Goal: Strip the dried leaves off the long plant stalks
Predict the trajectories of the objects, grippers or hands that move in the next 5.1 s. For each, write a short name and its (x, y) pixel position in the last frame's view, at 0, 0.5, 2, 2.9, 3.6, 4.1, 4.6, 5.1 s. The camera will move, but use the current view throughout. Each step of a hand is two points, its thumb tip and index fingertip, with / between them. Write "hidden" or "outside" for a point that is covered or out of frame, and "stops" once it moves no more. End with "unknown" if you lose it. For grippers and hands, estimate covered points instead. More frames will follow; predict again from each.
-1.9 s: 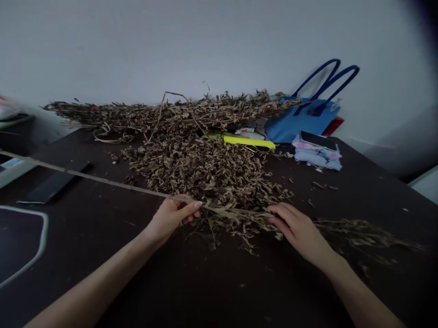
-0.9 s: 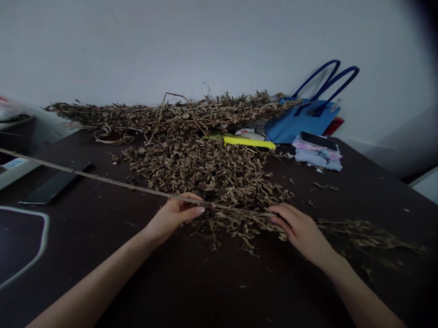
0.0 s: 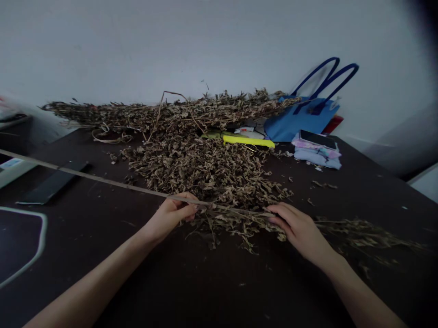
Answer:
long dried plant stalk: (211, 205) (210, 203) (211, 197) (212, 200) (214, 200) (212, 200) (210, 192) (214, 191)
left hand: (199, 207)/(197, 213) (195, 204)/(195, 211) (193, 193)/(196, 194) (195, 195)/(197, 198) (195, 194)/(196, 197) (197, 196)/(198, 202) (192, 199)/(194, 197) (219, 244)/(231, 236)
right hand: (272, 218)/(266, 212) (272, 218)/(264, 213) (277, 215)/(272, 199) (271, 215)/(266, 215) (282, 215)/(274, 206) (270, 217)/(266, 213) (278, 215)/(274, 211) (283, 213)/(279, 209)

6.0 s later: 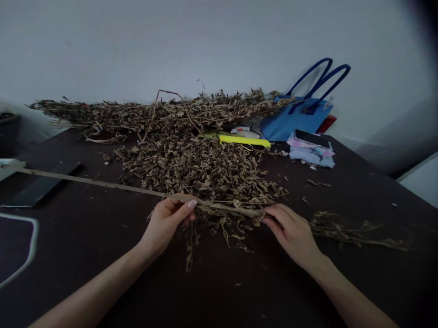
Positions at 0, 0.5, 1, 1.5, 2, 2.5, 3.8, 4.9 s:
left hand: (195, 202)/(198, 202) (193, 204)/(192, 222) (190, 201)/(193, 218) (195, 204)/(191, 192) (194, 198)/(193, 215) (193, 199)/(197, 202) (189, 194)/(191, 203) (183, 185)/(189, 197)
right hand: (266, 218)/(263, 214) (266, 216)/(263, 213) (264, 218)/(260, 215) (266, 216)/(262, 212) (263, 219)/(259, 214) (272, 214)/(267, 201) (279, 209)/(271, 197) (284, 208)/(280, 210)

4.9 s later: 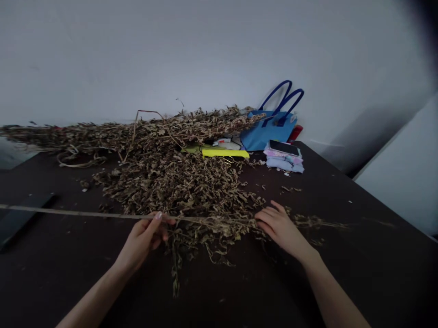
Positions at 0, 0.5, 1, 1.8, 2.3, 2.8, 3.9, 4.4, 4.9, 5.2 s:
long dried plant stalk: (183, 219) (195, 189) (197, 182) (188, 192) (190, 203) (187, 214) (191, 214) stops
left hand: (164, 213)/(172, 222) (168, 260)/(180, 232) (175, 245)/(194, 235) (232, 254)/(235, 232) (175, 212)/(180, 208) (174, 211)/(175, 219) (182, 216)/(181, 221) (181, 216)/(181, 212) (179, 217)/(185, 214) (177, 216)/(183, 214)
right hand: (259, 221)/(256, 223) (282, 210)/(276, 209) (281, 206)/(275, 206) (270, 208)/(265, 207) (261, 208)/(258, 205) (255, 212)/(248, 209) (257, 209)/(252, 207) (256, 210)/(251, 207) stops

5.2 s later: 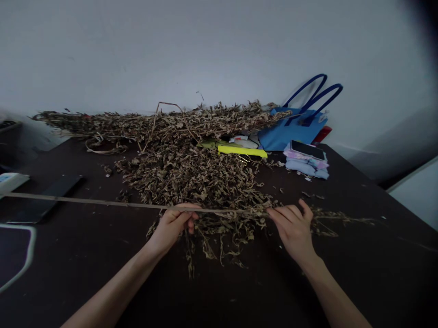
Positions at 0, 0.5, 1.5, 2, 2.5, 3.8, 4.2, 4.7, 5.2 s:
left hand: (194, 211)/(199, 209) (191, 211)/(199, 216) (203, 215)/(202, 220) (203, 217)/(204, 223) (203, 218)/(201, 221) (201, 216)/(200, 207) (188, 211)/(189, 208) (189, 212)/(188, 216) (187, 249)/(182, 255)
right hand: (276, 214)/(267, 212) (275, 215)/(266, 212) (270, 219)/(262, 216) (271, 219)/(263, 216) (268, 220)/(261, 217) (271, 219)/(264, 217) (273, 219)/(267, 217) (279, 220)/(273, 218) (281, 223)/(273, 219)

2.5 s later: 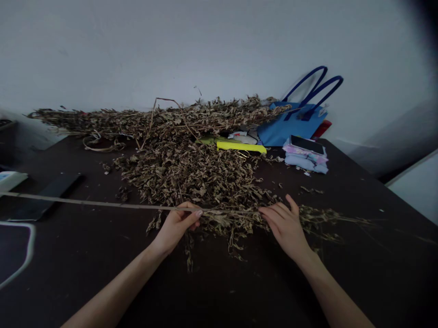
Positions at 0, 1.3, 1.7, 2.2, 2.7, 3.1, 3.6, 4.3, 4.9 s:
long dried plant stalk: (207, 211) (207, 205) (206, 201) (209, 200) (212, 203) (208, 209) (208, 216) (207, 221) (204, 219)
left hand: (202, 212)/(199, 216) (200, 211)/(199, 203) (187, 206)/(187, 204) (187, 207)/(186, 211) (186, 244)/(181, 249) (199, 231)/(201, 216) (206, 226)/(207, 209) (210, 227)/(208, 235) (202, 221)/(198, 231)
right hand: (266, 214)/(259, 211) (269, 214)/(262, 212) (272, 213)/(266, 211) (278, 214)/(271, 212) (280, 216)/(272, 213) (271, 219)/(264, 217) (264, 223)/(256, 224) (263, 227)/(253, 230) (261, 225)/(254, 226)

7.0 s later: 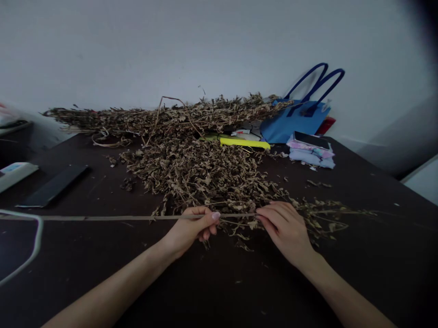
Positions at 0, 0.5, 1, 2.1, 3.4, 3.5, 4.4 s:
left hand: (221, 213)/(216, 225) (223, 218)/(212, 228) (224, 227)/(218, 222) (221, 227)/(209, 230) (223, 226)/(214, 229) (222, 227)/(214, 230) (219, 225)/(220, 222)
right hand: (263, 216)/(257, 214) (261, 218)/(254, 215) (259, 217)/(254, 214) (255, 222)/(250, 224) (258, 219)/(252, 222) (260, 220)/(253, 222) (262, 217)/(256, 220)

